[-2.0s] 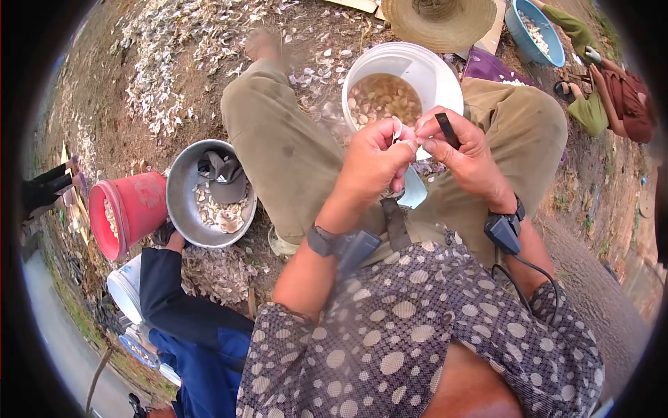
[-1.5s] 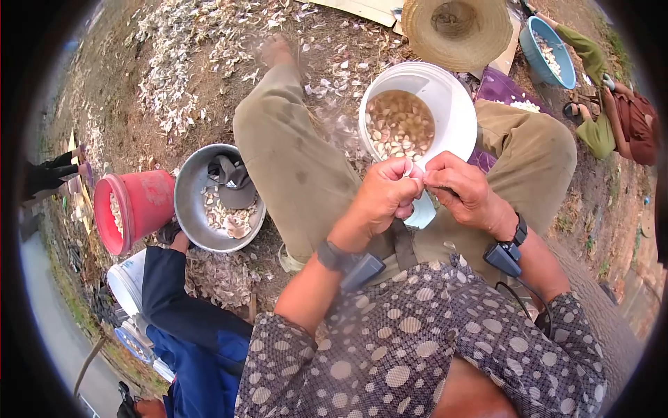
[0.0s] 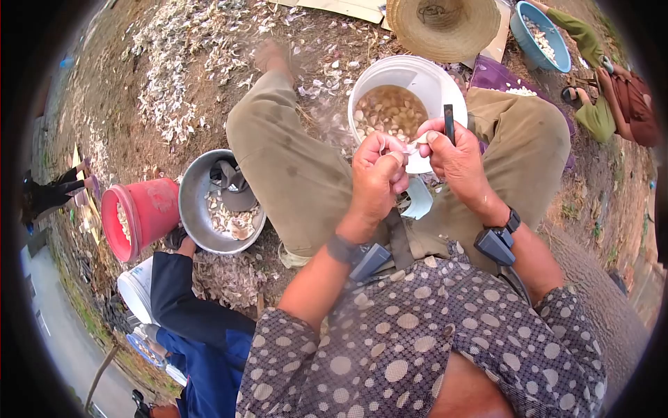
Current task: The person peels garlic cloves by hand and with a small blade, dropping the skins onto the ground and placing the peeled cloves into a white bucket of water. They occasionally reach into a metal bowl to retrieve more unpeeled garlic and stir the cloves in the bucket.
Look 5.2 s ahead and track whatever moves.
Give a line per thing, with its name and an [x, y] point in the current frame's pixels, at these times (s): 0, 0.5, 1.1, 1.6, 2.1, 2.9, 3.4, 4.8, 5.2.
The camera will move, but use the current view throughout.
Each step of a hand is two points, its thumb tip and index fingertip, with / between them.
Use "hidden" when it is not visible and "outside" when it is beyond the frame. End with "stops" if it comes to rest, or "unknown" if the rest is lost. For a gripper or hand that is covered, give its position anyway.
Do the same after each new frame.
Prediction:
small black peeling blade: [450, 124] [447, 130] [444, 139] [484, 138] [606, 150] [596, 164] [508, 153] [480, 166] [464, 175]
garlic clove: [421, 141] [421, 147] [418, 148] [460, 153] [591, 150] hidden hidden hidden hidden
garlic clove: hidden hidden hidden hidden hidden hidden [426, 140] [447, 164] [441, 163]
left hand: [399, 154]/[400, 147] [417, 153]/[416, 150] [410, 152]/[411, 149] [431, 166]/[431, 157] [335, 132]/[335, 144] [414, 129]/[410, 127] [391, 116]/[431, 117] [443, 164]/[440, 171] [435, 164]/[444, 167]
right hand: [429, 134]/[421, 134] [429, 138]/[421, 140] [424, 146]/[419, 143] [465, 151]/[459, 148] [597, 144]/[595, 142] [584, 155]/[583, 149] [483, 153]/[481, 145] [460, 170]/[459, 163] [448, 169]/[454, 158]

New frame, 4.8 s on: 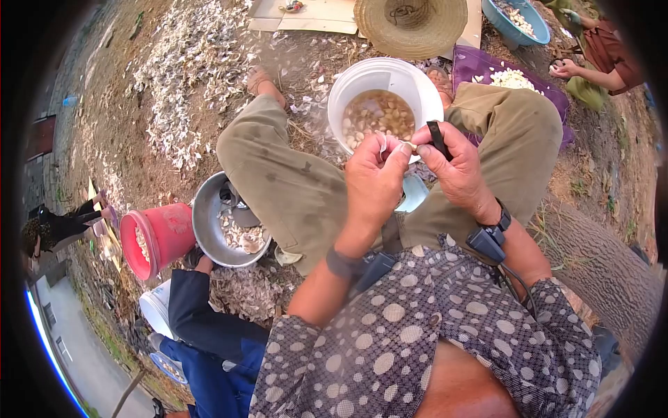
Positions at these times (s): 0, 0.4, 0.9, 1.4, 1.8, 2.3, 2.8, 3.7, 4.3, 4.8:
small black peeling blade: [439, 141] [426, 153] [415, 155] [429, 137] [424, 148] [426, 148] [441, 131] [599, 116] [565, 87] [560, 76]
garlic clove: [407, 146] [401, 146] [394, 147] [399, 148] [397, 149] [398, 147] [422, 150] hidden hidden hidden
left hand: [404, 146]/[402, 154] [396, 148]/[406, 150] [394, 151]/[398, 153] [385, 148]/[387, 148] [390, 147]/[393, 152] [394, 151]/[390, 153] [382, 144]/[381, 146] [374, 102]/[370, 102] [397, 124]/[395, 120] [388, 111]/[387, 107]
right hand: [420, 149]/[419, 143] [410, 150]/[411, 139] [405, 157]/[403, 144] [410, 145]/[411, 136] [411, 151]/[408, 141] [405, 156]/[407, 145] [426, 146]/[425, 141] [593, 111]/[590, 108] [557, 85]/[551, 80] [549, 72]/[542, 69]

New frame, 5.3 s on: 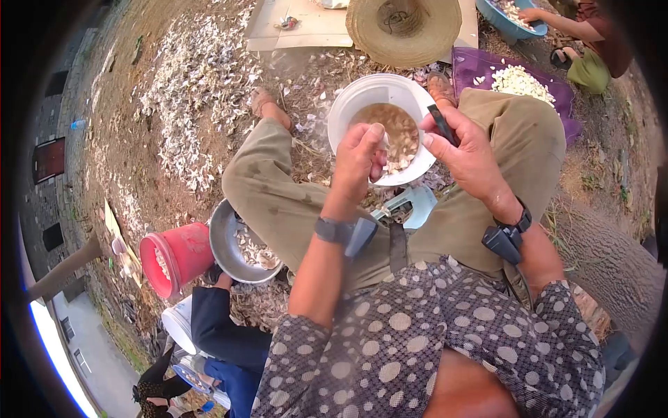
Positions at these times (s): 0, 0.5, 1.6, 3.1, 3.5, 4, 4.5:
small black peeling blade: [443, 124] [406, 130] [421, 141] [428, 133] [421, 150] [422, 155] [424, 149]
garlic clove: [383, 142] [391, 139] [391, 150] [400, 159] [383, 167] [385, 174] [389, 166]
left hand: [377, 127]/[383, 133] [383, 138]/[394, 137] [383, 147]/[403, 133] [402, 166]/[399, 156] [380, 173]/[379, 159] [383, 178]/[381, 164] [394, 176]/[389, 157]
right hand: [427, 137]/[427, 128] [391, 145]/[398, 136] [399, 155]/[393, 137] [424, 131]/[396, 128] [402, 163]/[395, 155] [402, 169]/[398, 160] [408, 154]/[401, 154]

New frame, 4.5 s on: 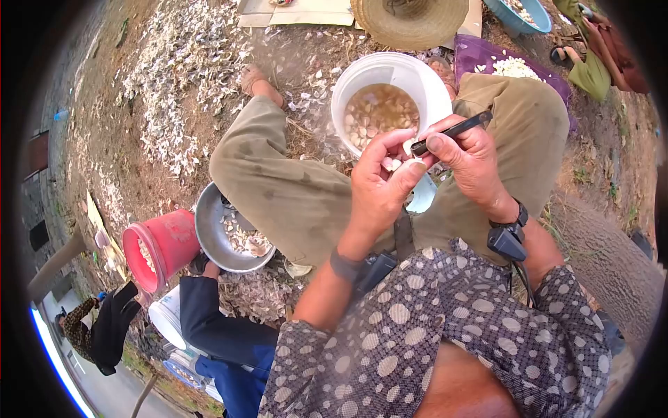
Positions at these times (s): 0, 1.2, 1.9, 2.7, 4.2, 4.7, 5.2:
small black peeling blade: [451, 132] [475, 148] [463, 144] [462, 186] [473, 165] [514, 143] [485, 154]
garlic clove: [410, 147] [436, 179] [406, 157] [413, 169] [440, 186] [464, 168] [561, 86]
left hand: [417, 158]/[410, 138] [436, 187]/[434, 169] [405, 157]/[407, 143] [402, 162]/[403, 150] [442, 188]/[439, 172] [470, 176]/[462, 156] [561, 88]/[555, 86]
right hand: [434, 135]/[425, 135] [467, 151]/[454, 159] [442, 147]/[439, 145] [440, 192]/[440, 169] [461, 172]/[453, 167] [498, 146]/[495, 147] [491, 172]/[490, 169]

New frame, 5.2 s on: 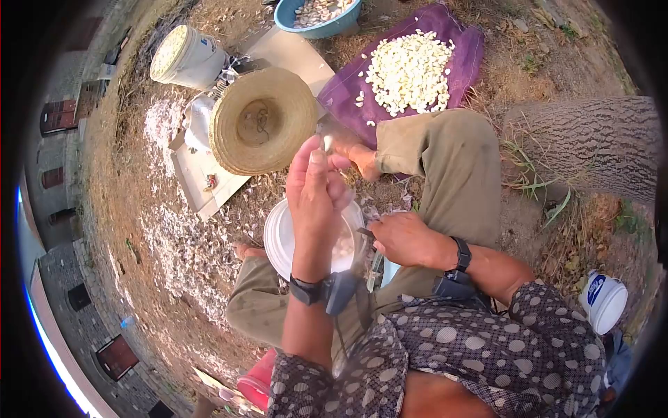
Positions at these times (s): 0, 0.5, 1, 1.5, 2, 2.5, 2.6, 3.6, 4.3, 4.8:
small black peeling blade: [367, 233] [355, 238] [323, 275] [300, 272] [304, 298] [291, 283] [291, 285] [299, 309] [298, 307] [307, 311]
garlic clove: hidden [306, 270] [297, 275] [269, 314] [293, 304] [290, 299] [289, 299] [293, 311] [292, 310] [299, 311]
left hand: [319, 159]/[328, 147] [305, 267]/[310, 259] [292, 275]/[303, 274] [265, 316]/[268, 305] [283, 304]/[291, 303] [287, 307]/[287, 299] [290, 306]/[287, 298] [293, 312]/[295, 310] [290, 312]/[293, 308] [301, 309]/[301, 307]
right hand: [382, 243]/[384, 237] [359, 252]/[366, 239] [321, 286]/[326, 279] [303, 282]/[295, 282] [298, 308]/[295, 298] [291, 297]/[292, 289] [290, 298]/[291, 290] [298, 313]/[292, 311] [294, 311]/[289, 308] [307, 311]/[293, 315]

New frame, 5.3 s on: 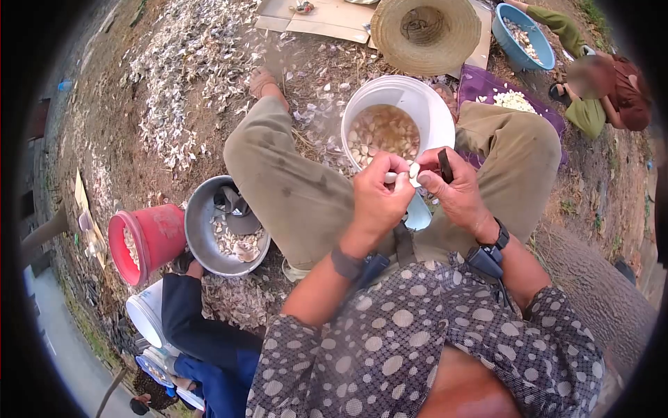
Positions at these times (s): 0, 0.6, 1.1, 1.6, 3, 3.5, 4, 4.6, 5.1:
small black peeling blade: [445, 166] [448, 150] [430, 162] [426, 161] [584, 160] [419, 185] [388, 198] [405, 212] [419, 209]
garlic clove: [390, 178] [383, 169] [378, 176] [381, 176] [349, 157] [358, 205] [375, 215] [386, 223] [404, 213]
left hand: [405, 173]/[405, 172] [398, 167]/[396, 160] [397, 173]/[397, 172] [398, 169]/[398, 171] [354, 162]/[350, 151] [363, 214]/[351, 193] [377, 221]/[370, 198] [385, 234]/[388, 218] [407, 216]/[403, 205]
right hand: [420, 174]/[422, 164] [426, 163]/[421, 157] [409, 173]/[409, 169] [406, 171]/[410, 165] [573, 152]/[572, 148] [402, 205]/[399, 196] [391, 210]/[388, 207] [402, 223]/[401, 221] [419, 215]/[421, 214]

